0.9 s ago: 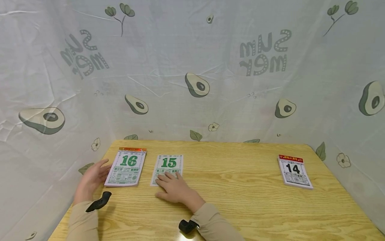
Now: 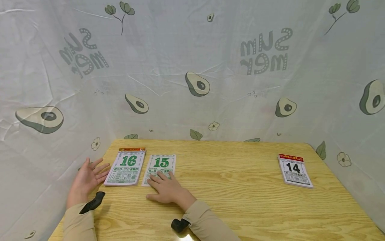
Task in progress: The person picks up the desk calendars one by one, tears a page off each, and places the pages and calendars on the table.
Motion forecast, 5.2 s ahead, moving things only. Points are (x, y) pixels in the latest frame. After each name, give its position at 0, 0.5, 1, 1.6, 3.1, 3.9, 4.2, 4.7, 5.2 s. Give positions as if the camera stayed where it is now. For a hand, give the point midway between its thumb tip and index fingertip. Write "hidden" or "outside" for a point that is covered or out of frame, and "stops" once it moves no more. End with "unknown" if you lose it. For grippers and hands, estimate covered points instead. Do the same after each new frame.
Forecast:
left hand: (99, 158) (100, 155) (106, 147) (133, 145) (201, 158) (246, 158) (259, 160) (269, 157) (275, 162)
right hand: (150, 187) (151, 185) (160, 182) (186, 177) (247, 157) (288, 151) (302, 155) (316, 163) (313, 167)

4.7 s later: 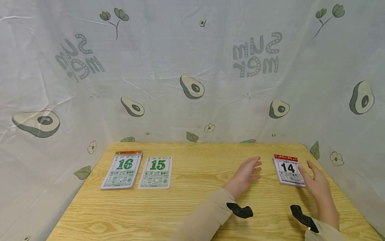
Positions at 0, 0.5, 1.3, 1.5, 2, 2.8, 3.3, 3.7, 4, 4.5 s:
small red-topped calendar with black print: (289, 171) (288, 170) (288, 171) (288, 173) (289, 175) (286, 171) (284, 171) (284, 168) (281, 164) (272, 162)
black-printed calendar page numbered 14: (289, 172) (289, 172) (288, 173) (288, 174) (290, 177) (286, 172) (285, 170) (284, 169) (281, 166) (272, 163)
left hand: (263, 158) (269, 162) (276, 166) (276, 167) (277, 169) (272, 167) (272, 167) (273, 166) (270, 164) (264, 161)
right hand: (309, 162) (306, 166) (308, 167) (309, 168) (310, 175) (304, 170) (303, 167) (302, 164) (298, 162) (289, 159)

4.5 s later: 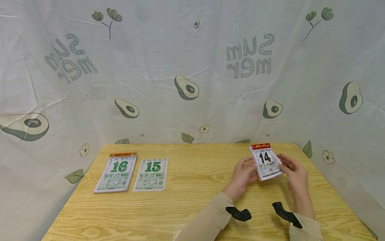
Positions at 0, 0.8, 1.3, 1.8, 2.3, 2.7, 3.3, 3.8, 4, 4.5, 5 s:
small red-topped calendar with black print: (266, 161) (253, 158) (246, 157) (236, 155) (229, 155) (224, 155) (214, 153) (215, 155) stops
black-printed calendar page numbered 14: (266, 163) (253, 159) (246, 158) (237, 157) (229, 156) (224, 156) (214, 155) (215, 156) stops
left hand: (258, 160) (246, 157) (238, 156) (228, 154) (220, 153) (215, 152) (206, 150) (207, 152) stops
right hand: (282, 158) (271, 156) (262, 156) (252, 156) (244, 156) (239, 156) (227, 160) (216, 170) (216, 171) (216, 170) (220, 168)

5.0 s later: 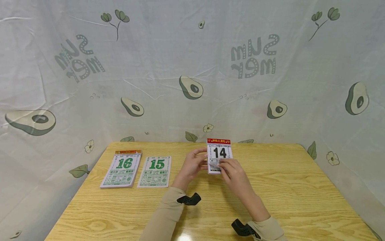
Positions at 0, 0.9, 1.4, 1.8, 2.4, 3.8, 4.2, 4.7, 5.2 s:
black-printed calendar page numbered 14: (220, 157) (225, 157) (225, 156) (225, 156) (225, 150) (221, 136) stops
right hand: (223, 167) (232, 162) (233, 161) (233, 160) (234, 149) (228, 124) (230, 127) stops

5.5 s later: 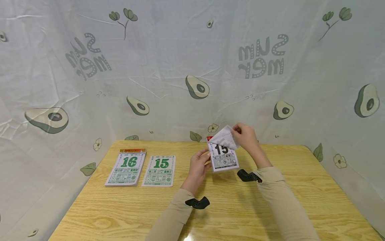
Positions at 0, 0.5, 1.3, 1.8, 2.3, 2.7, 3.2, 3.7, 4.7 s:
small red-topped calendar with black print: (223, 154) (220, 152) (220, 153) (218, 151) (208, 145) (208, 145) (206, 146) (204, 145) (198, 150)
black-printed calendar page numbered 14: (224, 138) (225, 136) (225, 136) (225, 137) (235, 134) (234, 135) (233, 136) (234, 136) (234, 144)
left hand: (214, 151) (211, 150) (211, 150) (210, 149) (199, 145) (200, 145) (198, 145) (196, 143) (191, 146)
right hand: (236, 130) (238, 130) (238, 130) (238, 131) (249, 129) (247, 130) (247, 130) (247, 131) (247, 139)

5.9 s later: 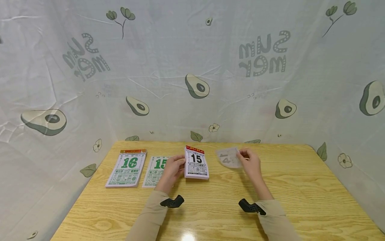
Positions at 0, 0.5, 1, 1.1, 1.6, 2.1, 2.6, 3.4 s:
black-printed calendar page numbered 14: (229, 158) (227, 161) (221, 165) (220, 166) (217, 171) stops
left hand: (189, 157) (189, 159) (189, 160) (189, 160) (187, 160) (186, 161) (185, 161) (180, 158)
right hand: (241, 153) (238, 157) (232, 164) (231, 166) (227, 177) (226, 184) (221, 184) (217, 182)

